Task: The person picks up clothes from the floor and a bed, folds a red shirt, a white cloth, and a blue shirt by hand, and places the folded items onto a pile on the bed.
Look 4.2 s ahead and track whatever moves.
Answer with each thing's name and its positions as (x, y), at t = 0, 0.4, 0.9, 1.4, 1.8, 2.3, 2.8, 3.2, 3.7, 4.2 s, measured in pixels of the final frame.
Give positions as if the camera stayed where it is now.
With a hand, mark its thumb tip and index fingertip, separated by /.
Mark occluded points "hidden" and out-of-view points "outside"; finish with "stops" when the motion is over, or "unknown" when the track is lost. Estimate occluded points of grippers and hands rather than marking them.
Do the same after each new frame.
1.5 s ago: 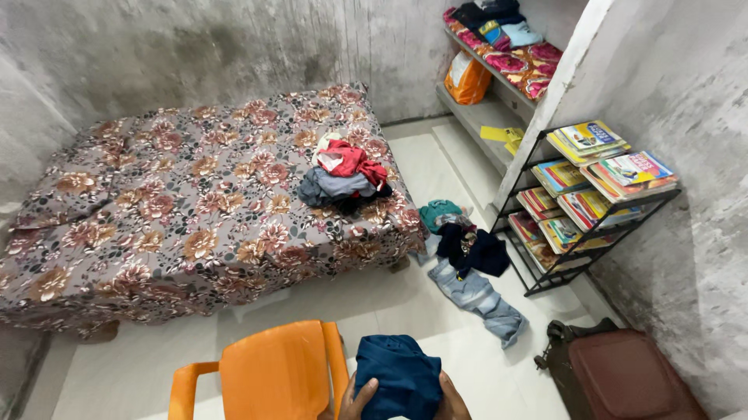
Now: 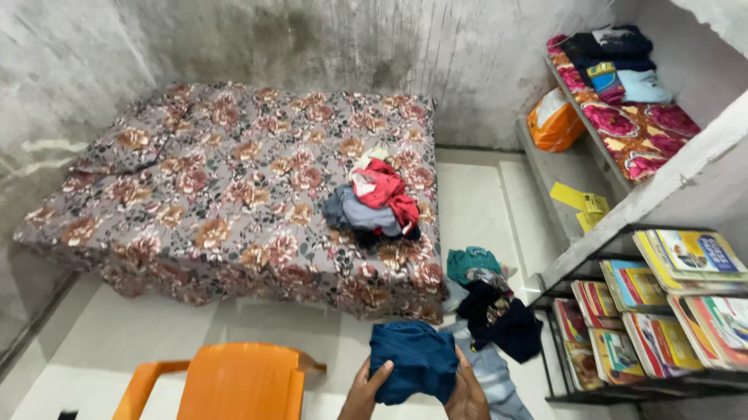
dark blue shirt: (413, 362) (403, 325) (389, 312) (360, 193) stops
left hand: (388, 364)/(391, 349) (369, 301)/(375, 294) (359, 267)/(366, 268) (340, 158)/(340, 153) (348, 194)/(350, 189) (321, 235)/(320, 226) (309, 289)/(301, 276) (332, 361)/(314, 346) outside outside
right hand: (467, 359)/(447, 342) (442, 302)/(426, 290) (425, 268)/(413, 263) (415, 152)/(402, 151) (402, 179)/(387, 179) (378, 215)/(365, 211) (367, 254)/(357, 242) (383, 299)/(368, 284) (354, 380)/(332, 363) outside

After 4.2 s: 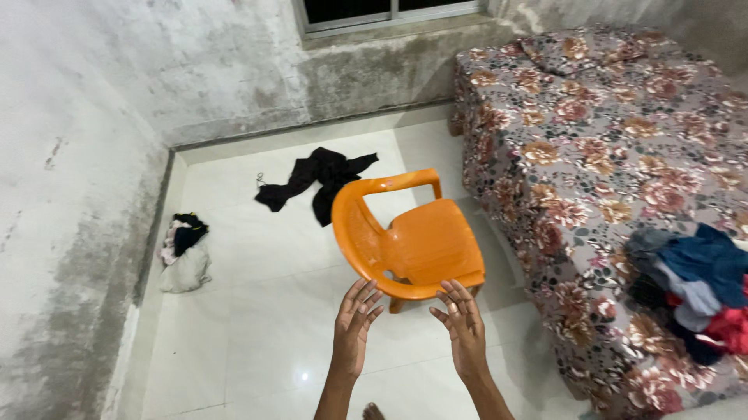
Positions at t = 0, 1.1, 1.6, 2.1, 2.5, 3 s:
left hand: (365, 305)/(363, 280) (225, 266)/(223, 253) (203, 264)/(197, 256) (165, 248)/(164, 242) (114, 243)/(117, 238) (92, 233)/(91, 229)
right hand: (453, 305)/(453, 282) (327, 230)/(326, 218) (296, 216)/(293, 206) (257, 206)/(258, 198) (207, 198)/(210, 189) (180, 191)/(185, 183)

